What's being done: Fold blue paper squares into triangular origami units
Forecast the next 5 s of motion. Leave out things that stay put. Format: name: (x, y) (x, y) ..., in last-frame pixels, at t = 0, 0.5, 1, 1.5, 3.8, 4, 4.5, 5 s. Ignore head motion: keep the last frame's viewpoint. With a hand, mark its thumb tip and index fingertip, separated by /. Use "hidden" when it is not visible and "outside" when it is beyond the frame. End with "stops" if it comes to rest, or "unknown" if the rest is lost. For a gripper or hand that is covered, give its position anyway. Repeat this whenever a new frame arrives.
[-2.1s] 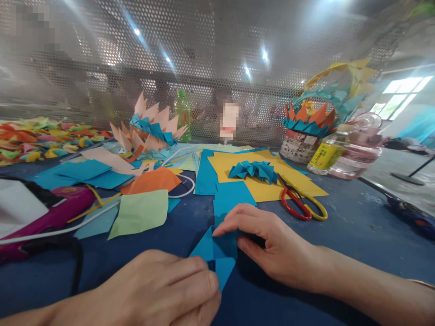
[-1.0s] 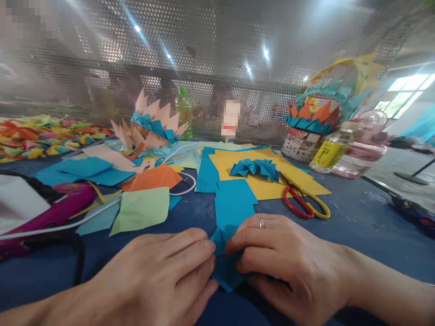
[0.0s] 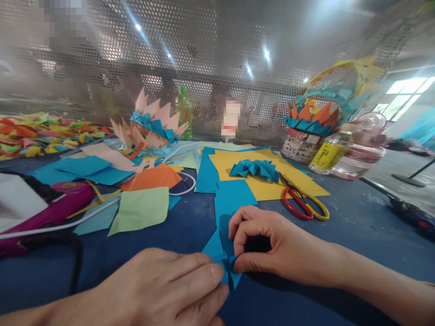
blue origami paper piece: (223, 256) (224, 257) (224, 250) (225, 250) (229, 265) (228, 264) (229, 264) (223, 259)
left hand: (227, 302)/(223, 298) (229, 309)/(224, 297) (232, 301)/(236, 287) (226, 300)/(233, 295) (185, 274)/(225, 257) (201, 266)/(230, 258) (218, 264)/(218, 276) (215, 268)/(223, 256)
right hand: (231, 271)/(242, 264) (228, 267)/(240, 262) (230, 262)/(240, 260) (230, 263)/(240, 256) (239, 261)/(228, 253) (235, 269)/(228, 251) (235, 271)/(229, 253) (235, 268)/(234, 247)

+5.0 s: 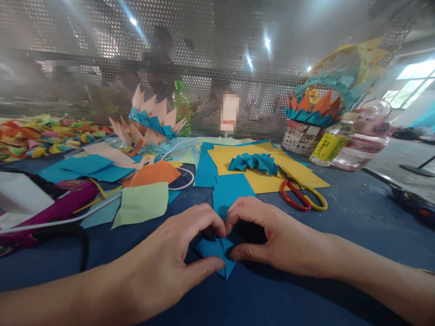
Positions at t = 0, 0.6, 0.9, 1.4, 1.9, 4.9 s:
left hand: (212, 256)/(220, 245) (207, 254)/(213, 242) (203, 244)/(211, 232) (191, 229)/(210, 237) (184, 267)/(216, 278) (208, 277)/(214, 278)
right hand: (230, 256)/(229, 237) (250, 263)/(228, 290) (246, 263)/(227, 292) (246, 259)/(224, 277) (242, 257)/(225, 247) (253, 239)/(237, 255)

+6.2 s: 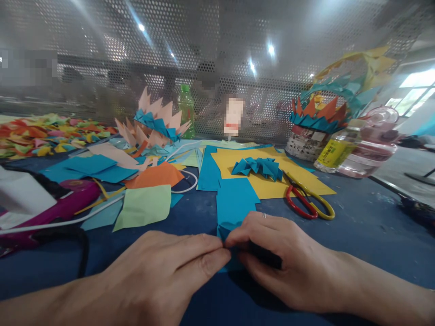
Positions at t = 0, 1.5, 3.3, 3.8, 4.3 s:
left hand: (187, 278)/(228, 254) (191, 287)/(224, 276) (212, 285)/(226, 277) (192, 279)/(226, 269) (193, 274)/(230, 268)
right hand: (245, 252)/(227, 250) (253, 257)/(232, 272) (259, 261)/(251, 273) (257, 245)/(242, 253) (248, 244)/(238, 253)

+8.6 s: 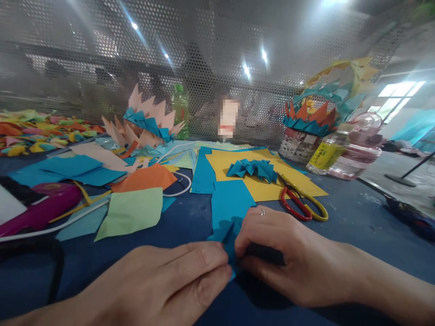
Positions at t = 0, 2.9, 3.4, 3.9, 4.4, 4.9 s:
blue origami paper piece: (229, 248) (225, 247) (233, 249) (234, 266) (223, 260) (225, 233)
right hand: (249, 258)/(241, 264) (253, 286)/(251, 292) (257, 221)/(231, 220) (239, 241)/(241, 235) (233, 250)/(230, 243) (235, 241)/(216, 232)

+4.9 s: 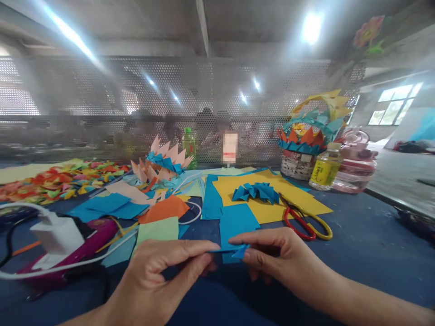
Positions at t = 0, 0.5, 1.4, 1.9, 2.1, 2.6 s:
blue origami paper piece: (230, 251) (228, 252) (229, 261) (228, 262) (229, 261) (231, 272)
left hand: (205, 257)/(224, 255) (208, 262)/(217, 256) (212, 264)/(218, 254) (215, 269)/(225, 255) (218, 270)/(216, 273) (218, 275)/(213, 300)
right hand: (237, 256)/(225, 252) (237, 269)/(238, 263) (240, 276)/(248, 267) (235, 269)/(243, 279) (236, 267)/(243, 279) (234, 286)/(236, 294)

